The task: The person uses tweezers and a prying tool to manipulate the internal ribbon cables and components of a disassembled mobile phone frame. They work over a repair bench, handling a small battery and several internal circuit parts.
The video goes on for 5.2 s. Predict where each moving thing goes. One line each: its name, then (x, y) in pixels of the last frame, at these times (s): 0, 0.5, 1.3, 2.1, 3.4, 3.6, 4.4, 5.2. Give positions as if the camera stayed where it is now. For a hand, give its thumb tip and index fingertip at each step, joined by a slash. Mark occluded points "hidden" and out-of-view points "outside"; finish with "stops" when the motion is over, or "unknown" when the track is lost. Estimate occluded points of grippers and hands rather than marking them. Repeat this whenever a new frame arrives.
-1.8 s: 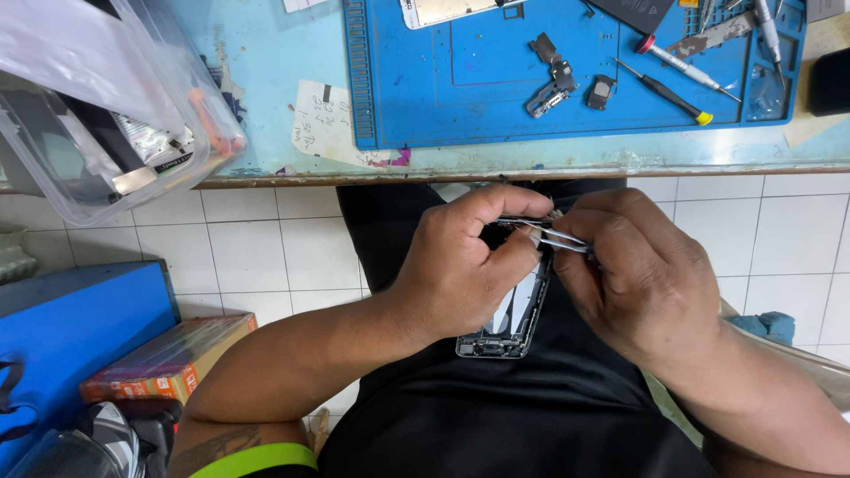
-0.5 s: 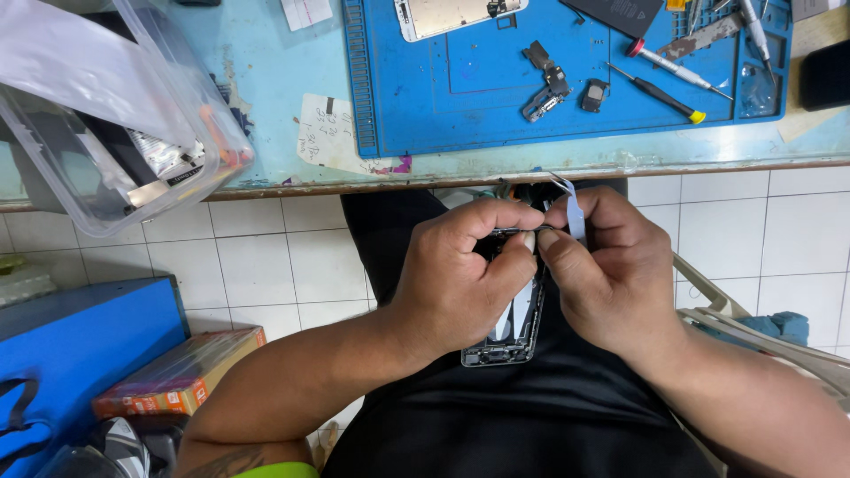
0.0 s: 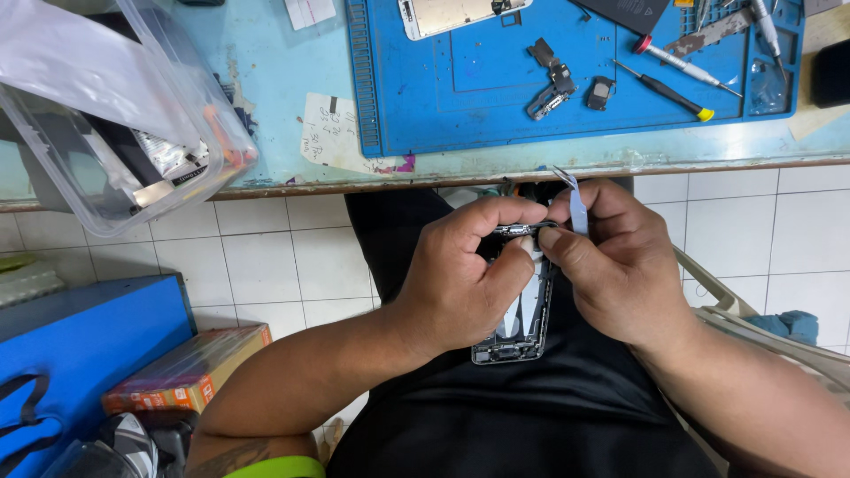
open black phone frame: (517, 293) (522, 289) (521, 291) (541, 288) hidden hidden hidden (514, 292)
silver curved tweezers: (576, 207) (587, 205) (601, 215) (566, 270) (573, 275) (568, 275) (563, 276) (570, 224)
left hand: (526, 245)/(540, 216) (530, 243)/(543, 215) (536, 244)/(548, 205) (542, 272)/(570, 184) (554, 283)/(585, 190) (551, 286)/(580, 196) (543, 285)/(576, 204) (510, 244)/(525, 209)
right hand: (550, 236)/(552, 219) (548, 232)/(559, 216) (570, 239)/(568, 218) (577, 269)/(584, 232) (557, 273)/(582, 237) (559, 271)/(575, 235) (552, 282)/(576, 241) (562, 252)/(550, 231)

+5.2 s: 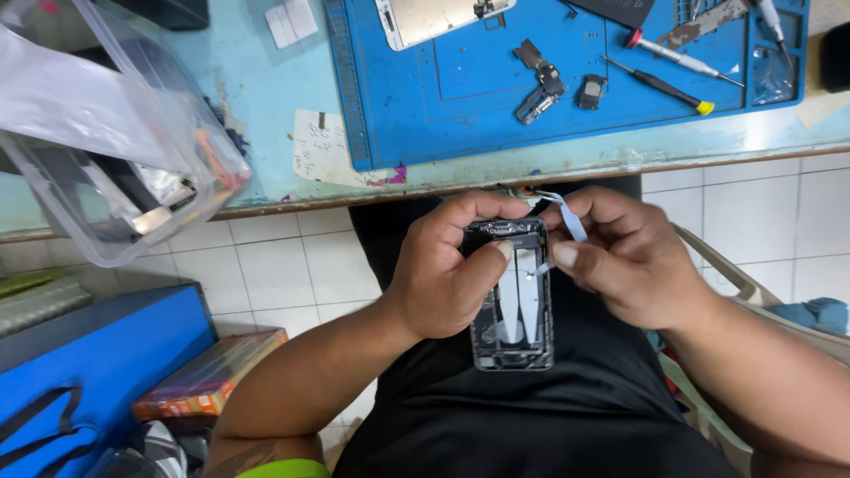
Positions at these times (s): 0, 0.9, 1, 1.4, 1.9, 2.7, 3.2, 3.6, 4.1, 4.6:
open black phone frame: (510, 295) (538, 275) (536, 277) (535, 281) (532, 282) (530, 291) (525, 285) stops
silver curved tweezers: (570, 219) (558, 251) (555, 253) (555, 256) (549, 260) (563, 268) (563, 264) (559, 263) (556, 259) (555, 252)
left hand: (504, 246)/(517, 209) (491, 211)/(497, 198) (496, 209)/(498, 198) (493, 221)/(489, 211) (497, 226)/(496, 212) (486, 256)/(500, 224) (483, 241)/(494, 222) (480, 228)/(485, 218) (482, 224)/(480, 221) (494, 209)/(489, 204)
right hand: (563, 249)/(550, 227) (536, 286)/(535, 273) (535, 289)/(537, 280) (532, 292)/(540, 277) (538, 299)/(537, 287) (556, 303)/(553, 292) (549, 296)/(547, 283) (544, 293)/(546, 281) (541, 291)/(543, 283) (535, 285)/(536, 278)

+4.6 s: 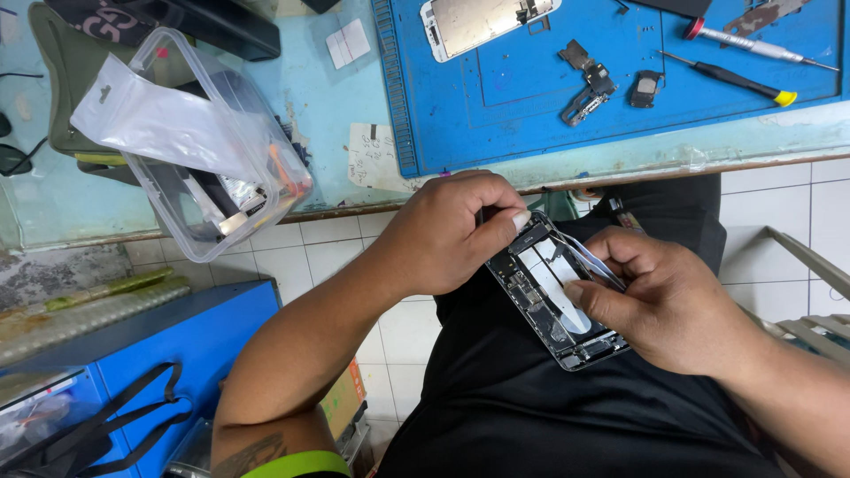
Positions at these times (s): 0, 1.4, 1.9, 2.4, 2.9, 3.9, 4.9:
open black phone frame: (554, 291) (448, 157) (453, 162) (482, 179) (513, 149) (533, 126) (530, 134)
silver curved tweezers: (595, 262) (688, 168) (842, 74) (830, 24) stops
L-shaped ribbon cable assembly: (594, 81) (594, 81) (594, 81) (591, 91) outside outside outside
left hand: (523, 218)/(519, 213) (407, 167)/(423, 121) (454, 199)/(436, 125) (481, 235)/(458, 181) (502, 208)/(484, 132) (526, 177)/(526, 86) (414, 148)/(406, 136)
right hand: (573, 295)/(575, 288) (686, 184)/(671, 170) (822, 93)/(833, 69) (591, 105)/(626, 78) outside (800, 111)/(814, 98) (811, 121)/(803, 108)

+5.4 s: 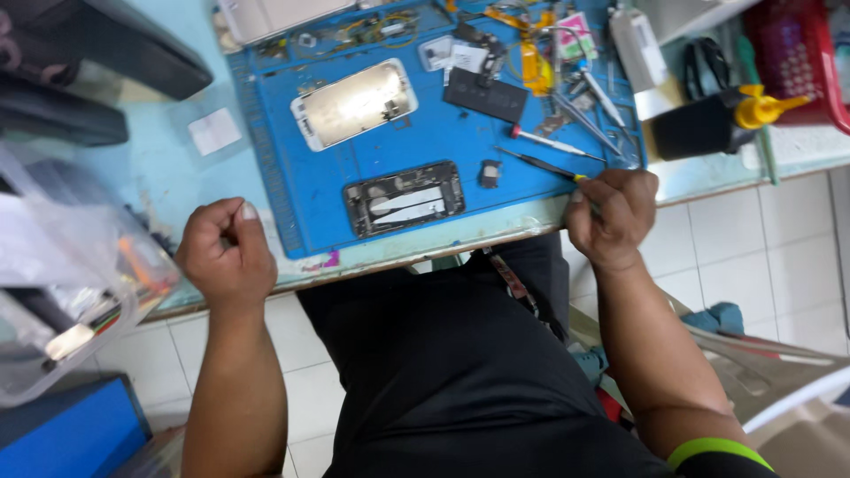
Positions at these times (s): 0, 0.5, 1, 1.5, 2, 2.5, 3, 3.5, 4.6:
left hand: (244, 204)/(240, 205) (226, 215)/(220, 216) (340, 259)/(309, 227) (376, 259)/(354, 198) (439, 249)/(426, 201) (437, 245)/(425, 202) (436, 240)/(424, 204) (437, 239)/(425, 204) (435, 249)/(426, 211)
right hand: (581, 191)/(585, 183) (588, 191)/(589, 185) (587, 187)/(589, 187) (586, 195)/(582, 186) (578, 190)/(579, 184) (567, 193)/(570, 188) stops

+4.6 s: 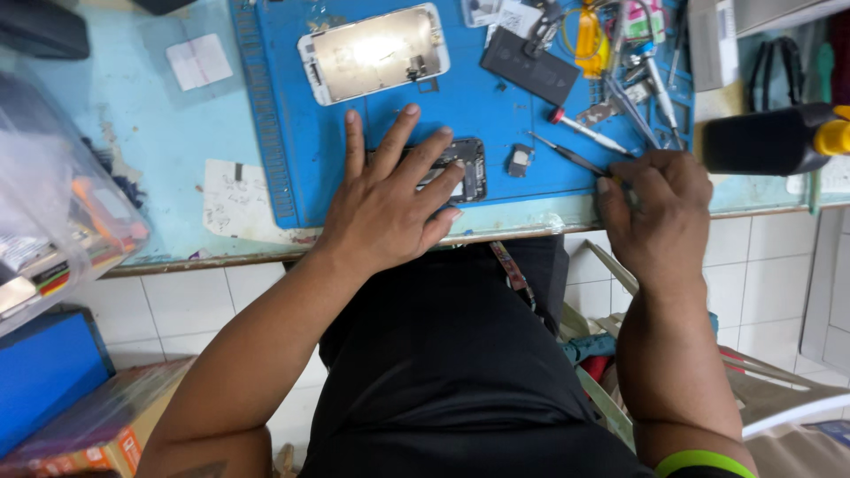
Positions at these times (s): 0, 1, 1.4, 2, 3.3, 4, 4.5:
left hand: (459, 220)/(456, 177) (453, 220)/(459, 178) (447, 215)/(454, 176) (457, 217)/(460, 177) (460, 213)/(466, 179) (465, 212)/(464, 163) (434, 189)/(440, 171)
right hand: (610, 187)/(619, 179) (604, 180)/(608, 175) (617, 161)/(621, 157) (659, 175)/(661, 178) (656, 182)/(658, 182) (659, 185)/(660, 184) (661, 187)/(662, 194)

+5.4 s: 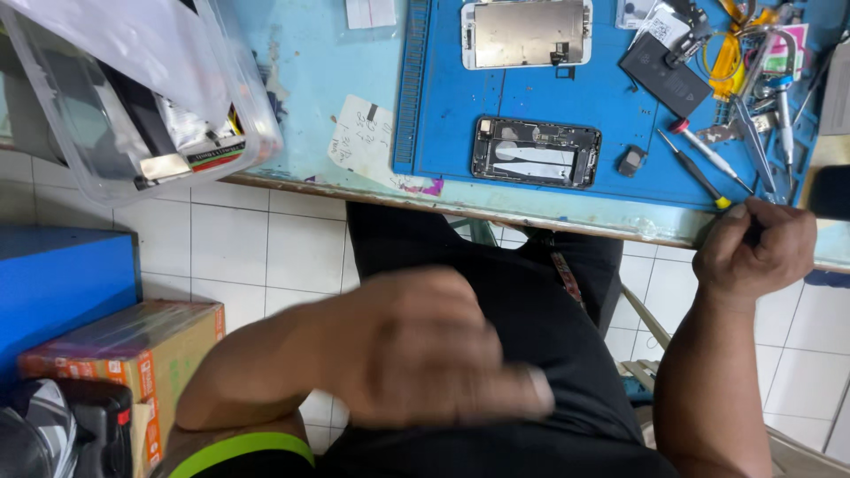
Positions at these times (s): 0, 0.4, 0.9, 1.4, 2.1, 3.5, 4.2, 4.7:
small black speaker module: (631, 161) (631, 161) (631, 161) (631, 161) (631, 161) (634, 206) (578, 171) (573, 146)
left hand: (463, 399)/(515, 381) (400, 169)/(414, 143) (432, 119)/(435, 106) (466, 116)/(466, 106) (448, 117)/(453, 102) (535, 192)/(542, 172) (575, 191)/(589, 162) (563, 162)/(582, 141)
right hand: (746, 211)/(748, 210) (754, 214)/(750, 213) (737, 207)/(746, 207) (737, 210)/(745, 206) (678, 219)/(690, 207) (628, 205)/(668, 200) (652, 217)/(707, 205) (687, 214)/(707, 214)

